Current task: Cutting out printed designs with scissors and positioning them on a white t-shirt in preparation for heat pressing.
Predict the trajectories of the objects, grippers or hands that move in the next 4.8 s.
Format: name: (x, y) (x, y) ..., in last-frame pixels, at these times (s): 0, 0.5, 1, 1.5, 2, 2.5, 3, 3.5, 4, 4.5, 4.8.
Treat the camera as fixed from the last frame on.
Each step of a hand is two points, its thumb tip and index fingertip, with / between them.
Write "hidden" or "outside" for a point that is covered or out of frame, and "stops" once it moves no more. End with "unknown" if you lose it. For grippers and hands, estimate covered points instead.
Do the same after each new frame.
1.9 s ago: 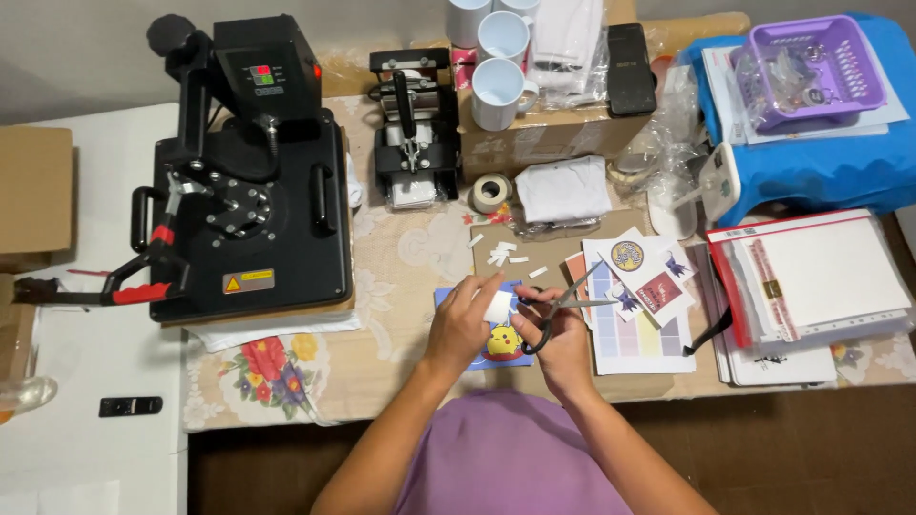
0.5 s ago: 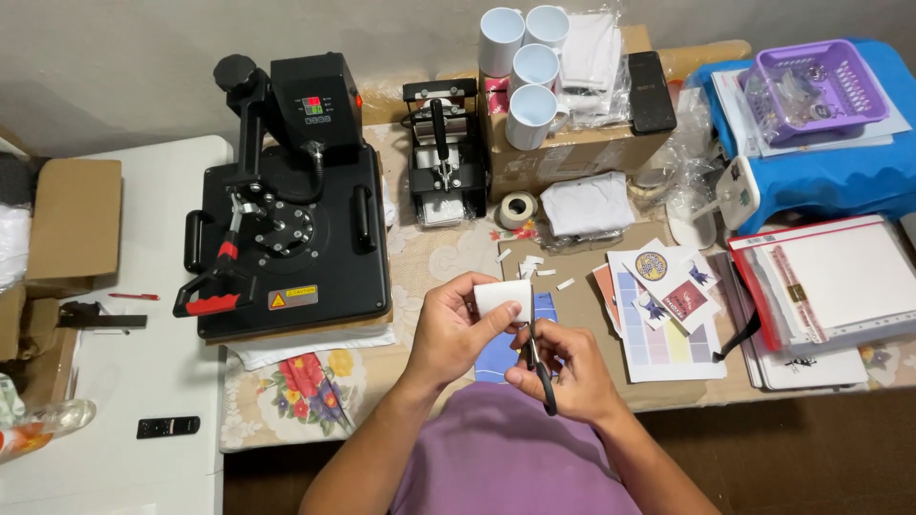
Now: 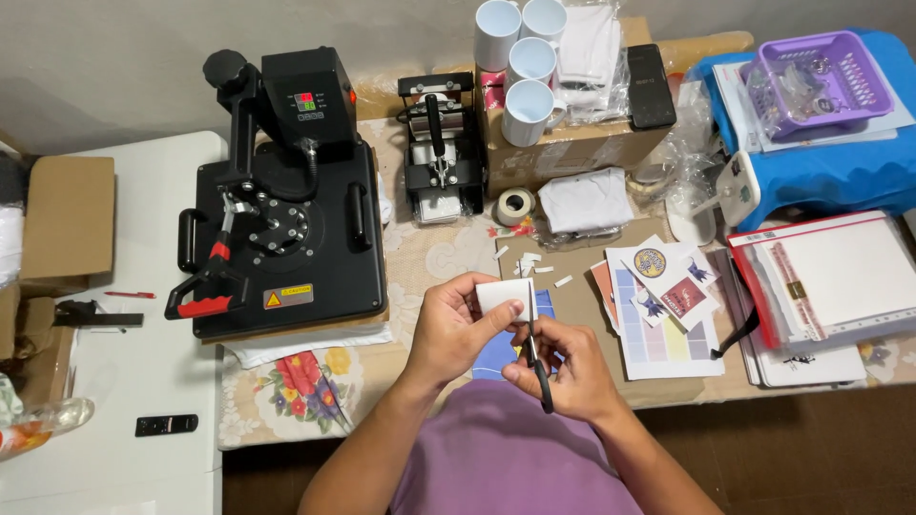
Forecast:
black-handled scissors: (535, 352) (537, 345) (536, 342) (525, 291) (520, 296) (526, 312) (528, 313) (525, 308) stops
small white paper piece: (502, 298) (506, 299) (504, 296) (489, 267) (475, 263) (502, 265) (505, 267) (506, 268) (504, 264) (492, 257) (489, 256)
left hand: (519, 305)/(513, 295) (523, 307)/(519, 296) (523, 304)/(518, 291) (504, 273)/(498, 262) (484, 265)/(482, 262) (509, 273)/(509, 273) (512, 276)/(511, 278) (514, 276)/(513, 278) (513, 273)/(511, 277) (504, 267)/(501, 262) (494, 257)/(505, 257)
right hand: (504, 372)/(513, 346) (510, 369)/(519, 355) (508, 362)/(520, 354) (503, 302)/(514, 304) (496, 302)/(501, 304) (501, 330)/(513, 318) stops

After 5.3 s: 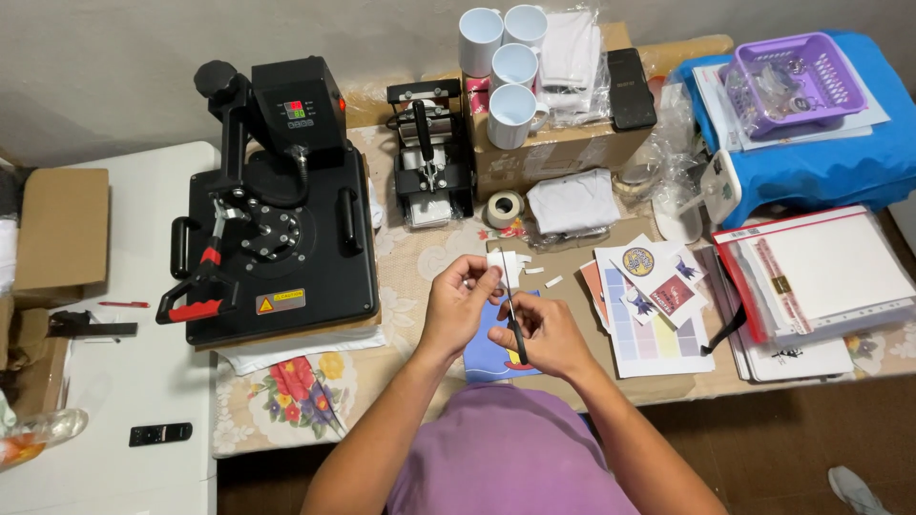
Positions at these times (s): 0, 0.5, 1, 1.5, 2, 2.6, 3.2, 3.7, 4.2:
black-handled scissors: (512, 315) (517, 311) (513, 307) (517, 308) (520, 313) (520, 308) (521, 292) (517, 307) (548, 310)
left hand: (495, 269)/(498, 269) (500, 270)/(502, 271) (496, 269)/(499, 273) (492, 265)/(493, 267) (505, 269)/(505, 263) (508, 264)/(507, 258) (497, 263)/(496, 256) (489, 252)/(490, 254) (482, 277)/(467, 255)
right hand: (489, 332)/(502, 321) (490, 332)/(503, 322) (489, 331)/(504, 326) (492, 325)/(505, 322) (496, 327)/(509, 320) (497, 323)/(511, 318) (499, 307)/(514, 307) (511, 303)/(506, 321) (541, 319)/(550, 315)

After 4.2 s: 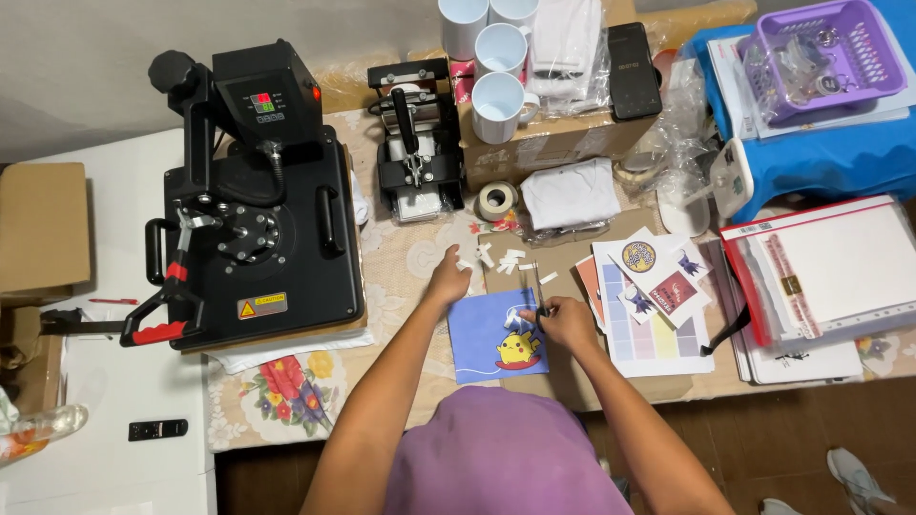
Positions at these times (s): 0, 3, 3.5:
black-handled scissors: (541, 303) (417, 270) (417, 270)
left hand: (472, 271)/(457, 246) (444, 345)/(440, 343) (469, 341)/(464, 340)
right hand: (532, 317)/(541, 312) (849, 387)/(841, 399) (542, 357)/(553, 336)

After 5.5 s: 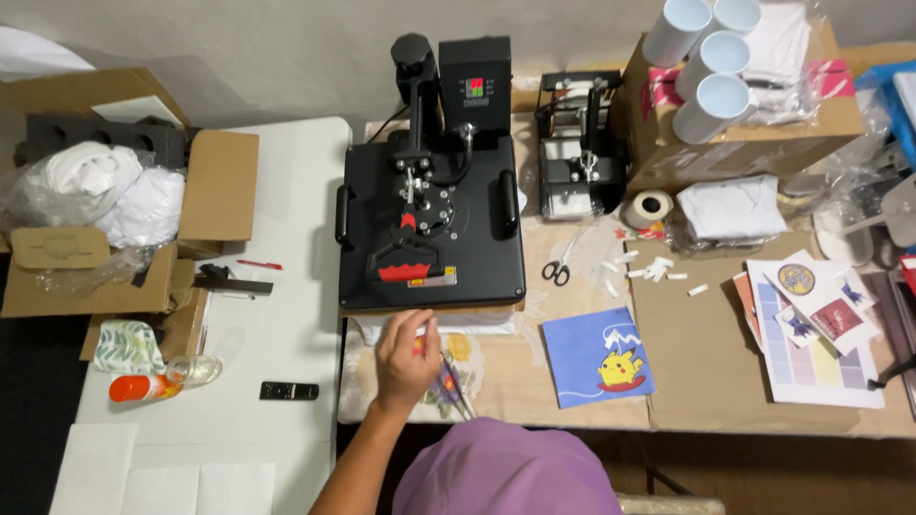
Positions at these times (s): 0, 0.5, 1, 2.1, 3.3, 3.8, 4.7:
left hand: (431, 320)/(433, 313) (421, 288)/(414, 275) (410, 276)/(416, 266) (416, 269)/(423, 260) (421, 270)/(429, 260) (421, 270)/(429, 259) (410, 268)/(427, 257)

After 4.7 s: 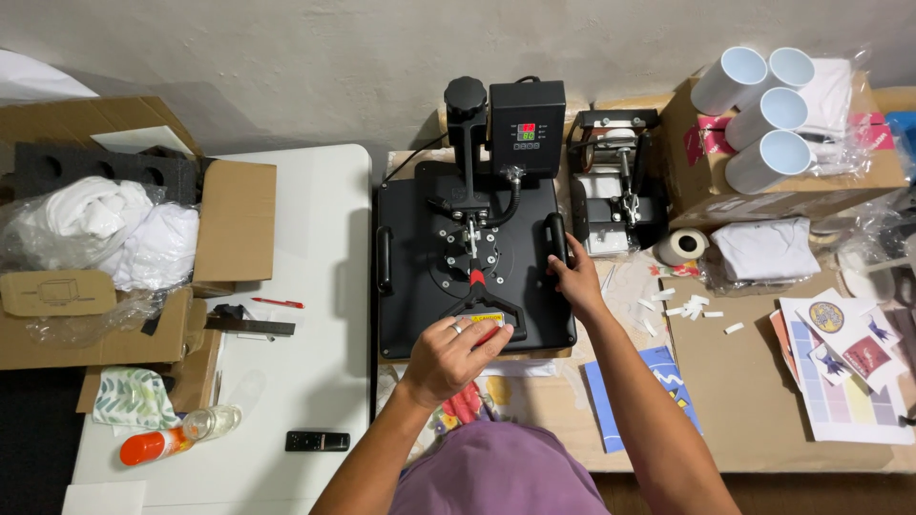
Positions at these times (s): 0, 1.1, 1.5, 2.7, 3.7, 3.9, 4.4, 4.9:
black heat press top with red lever: (474, 257) (476, 252) (465, 248) (364, 159) (363, 170) stops
brown Teflon sheet: hidden hidden hidden (472, 287) (473, 276) (468, 277) (473, 301) (487, 460)
left hand: (495, 340)/(513, 328) (491, 89)/(485, 83) (537, 199)/(540, 192) (325, 231)/(325, 215) (385, 320)/(379, 320) (374, 313)/(370, 315) (352, 327)/(350, 329) outside
right hand: (550, 257)/(564, 236) (556, 252)/(569, 225) (549, 261)/(562, 235) (544, 330)/(562, 318) (564, 325)/(577, 320) (559, 321)/(564, 322) (601, 315)/(604, 316) outside

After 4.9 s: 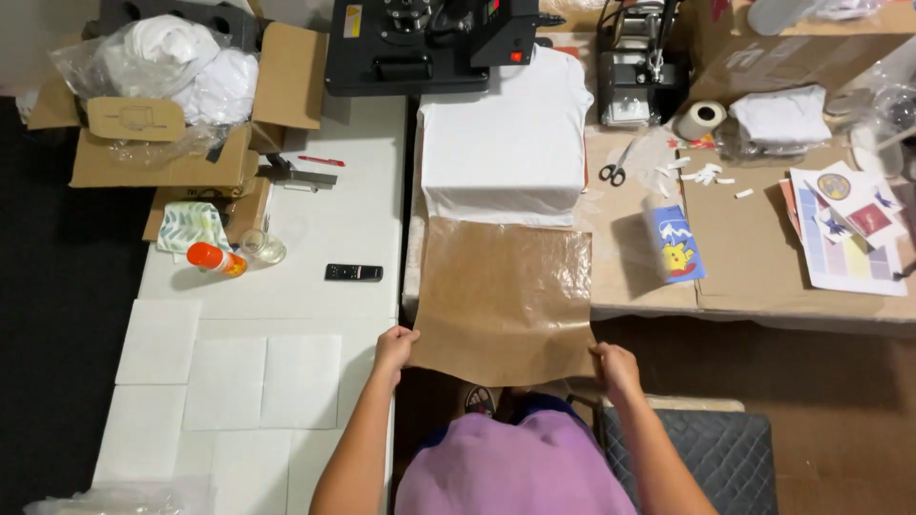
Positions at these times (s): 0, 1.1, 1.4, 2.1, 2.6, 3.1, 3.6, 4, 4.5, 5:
blue Pikachu print: (673, 243) (673, 243) (673, 243) (673, 243) (673, 243) (698, 244) (676, 228) (627, 222) (523, 156) (517, 150)
brown Teflon sheet: (504, 303) (500, 264) (504, 285) (501, 271) (497, 259) stops
left hand: (419, 330)/(417, 335) (444, 282)/(416, 268) (451, 298)/(427, 300) (443, 272)/(417, 267) (565, 243)/(559, 220) (670, 256)/(641, 244) (646, 222)/(642, 224) (580, 197)/(577, 200) (494, 147)/(489, 155) (485, 167)/(458, 168)
right hand: (591, 346)/(592, 351) (583, 291)/(597, 286) (593, 297)/(598, 295) (588, 281)/(599, 278) (723, 289)/(750, 306) (706, 276)/(713, 286) (712, 228)/(730, 212) (676, 208)/(669, 201) (545, 227)/(544, 163) (545, 163)/(552, 176)

